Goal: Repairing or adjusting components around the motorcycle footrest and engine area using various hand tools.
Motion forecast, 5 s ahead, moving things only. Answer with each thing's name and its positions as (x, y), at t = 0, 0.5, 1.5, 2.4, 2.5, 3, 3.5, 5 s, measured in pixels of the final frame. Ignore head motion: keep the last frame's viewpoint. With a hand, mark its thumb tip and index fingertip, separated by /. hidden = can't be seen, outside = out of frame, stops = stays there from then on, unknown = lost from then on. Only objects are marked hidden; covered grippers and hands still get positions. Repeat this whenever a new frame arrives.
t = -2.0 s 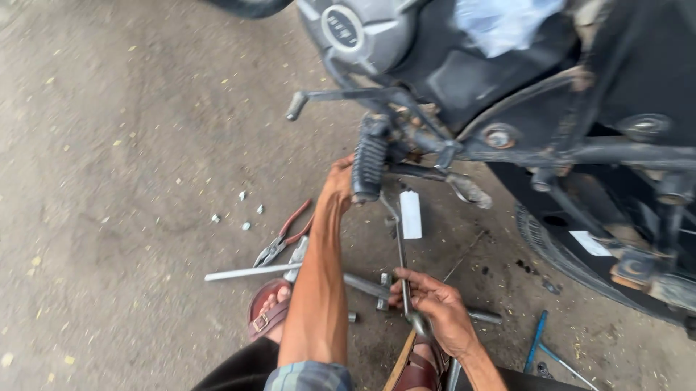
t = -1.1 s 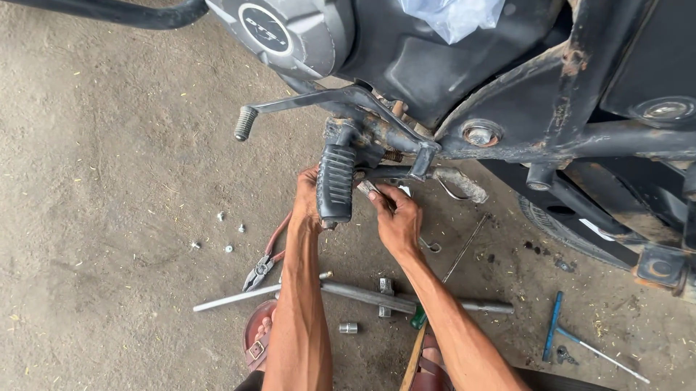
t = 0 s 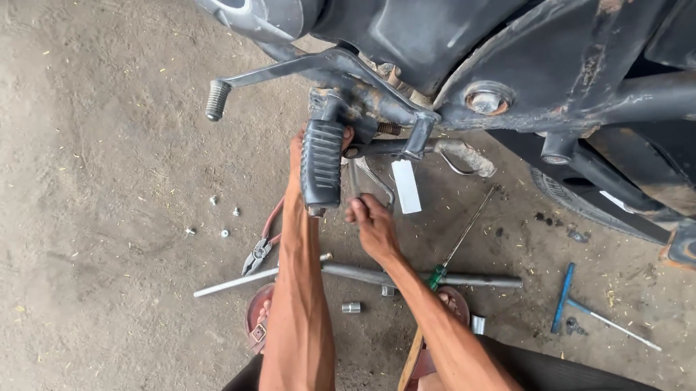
steel ring spanner: (355, 189) (375, 180) (363, 222) (370, 187) (371, 183) (375, 164) hidden hidden
left hand: (343, 130)/(332, 124) (344, 131)/(334, 123) (312, 131)/(315, 130) (303, 138)/(310, 130) (302, 138)/(311, 130) (306, 140)/(313, 125) (320, 136)/(322, 132) (313, 118)/(324, 121)
right hand: (354, 200)/(350, 202) (381, 198)/(375, 195) (368, 239)/(364, 236) (408, 140)/(405, 135) (407, 144)/(401, 139) (379, 164)/(377, 154) (407, 149)/(407, 149) (396, 167)/(394, 159)

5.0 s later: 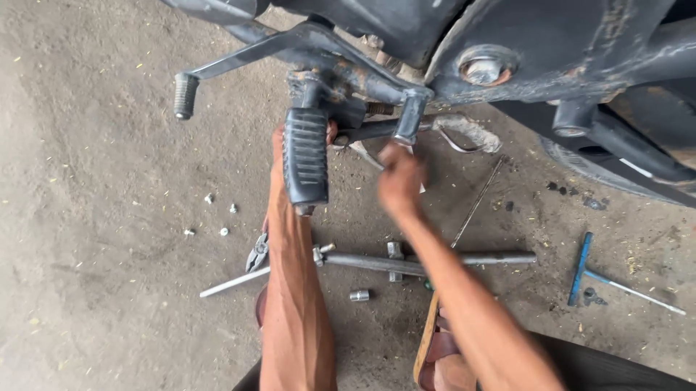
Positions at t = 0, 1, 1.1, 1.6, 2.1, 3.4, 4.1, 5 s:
small chrome socket: (360, 294) (360, 294) (360, 294) (360, 294) hidden (344, 155) (351, 158) (350, 160)
long steel socket wrench handle: (264, 272) (264, 272) (264, 272) (264, 272) (264, 272) (264, 272) (267, 290) (300, 254)
left hand: (296, 116)/(309, 119) (314, 156)/(308, 152) (309, 166)/(301, 161) (346, 151)/(335, 143) (349, 139)/(337, 130) (315, 125)/(320, 116) (333, 131)/(329, 118) (328, 134)/(330, 127)
right hand: (394, 159)/(391, 151) (403, 140)/(403, 136) (409, 138)/(406, 131) (376, 161)/(371, 156) (357, 310)/(358, 293) (336, 167)/(346, 156) (330, 297)/(314, 269) (346, 170)/(325, 186)

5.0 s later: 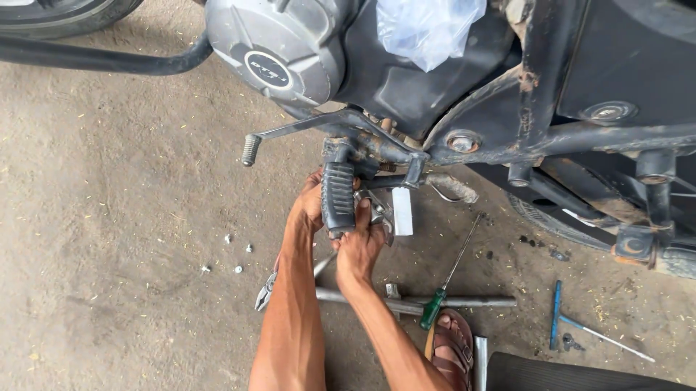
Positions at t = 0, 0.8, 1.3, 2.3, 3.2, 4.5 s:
long steel socket wrench handle: (323, 264) (365, 205) (380, 201) (334, 264) (300, 251) (292, 234)
left hand: (348, 176)/(349, 171) (337, 168)/(341, 167) (331, 168)/(339, 171) (351, 167)/(347, 168) (338, 172)/(340, 169) (345, 148)/(347, 157)
right hand: (364, 199)/(346, 212) (352, 203)/(365, 194) (356, 199)/(366, 203) (355, 188)/(342, 197) (353, 184)/(353, 197) (352, 180)/(341, 180)

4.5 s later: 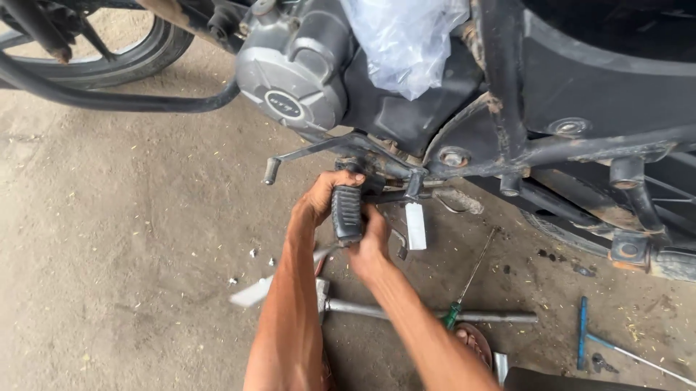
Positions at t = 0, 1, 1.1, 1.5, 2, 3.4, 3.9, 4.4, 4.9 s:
long steel socket wrench handle: (313, 256) (336, 279) (339, 282) (353, 293) (324, 271) (331, 277) (456, 210) (314, 264) (440, 251)
right hand: (365, 205)/(355, 205) (363, 213)/(357, 217) (366, 220)/(365, 217) (367, 216)/(361, 227) (363, 206)/(350, 207) (367, 209)/(364, 217) (378, 211)/(371, 214) (367, 206)/(364, 213) (369, 234)/(377, 221)

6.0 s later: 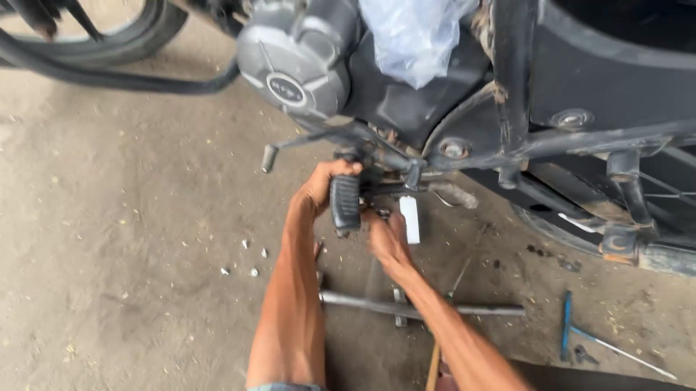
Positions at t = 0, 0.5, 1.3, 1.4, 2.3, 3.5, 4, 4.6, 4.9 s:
long steel socket wrench handle: (374, 280) (348, 267) (308, 246) (326, 267) (310, 246) (310, 257) (443, 213) (308, 238) (443, 208)
right hand: (363, 216)/(363, 211) (362, 205)/(363, 198) (365, 195)/(355, 195) (363, 195)/(351, 198) (363, 191)/(351, 193) (367, 194)/(369, 203) (362, 212)/(370, 206) (361, 191)/(350, 194) (363, 212)/(370, 209)

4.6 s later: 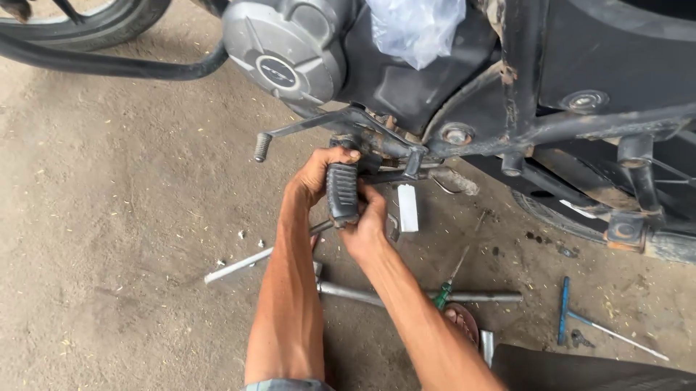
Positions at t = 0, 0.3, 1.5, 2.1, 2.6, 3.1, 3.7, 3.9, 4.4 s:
long steel socket wrench handle: (309, 231) (445, 201) (345, 273) (445, 210) (306, 225) hidden hidden hidden (316, 247)
right hand: (362, 184)/(351, 188) (364, 206)/(371, 202) (360, 193)/(354, 196) (367, 201)/(368, 197) (362, 178)/(349, 181) (359, 215)/(364, 216) (363, 197)/(367, 190) (366, 215)/(374, 211) (365, 181)/(354, 187)

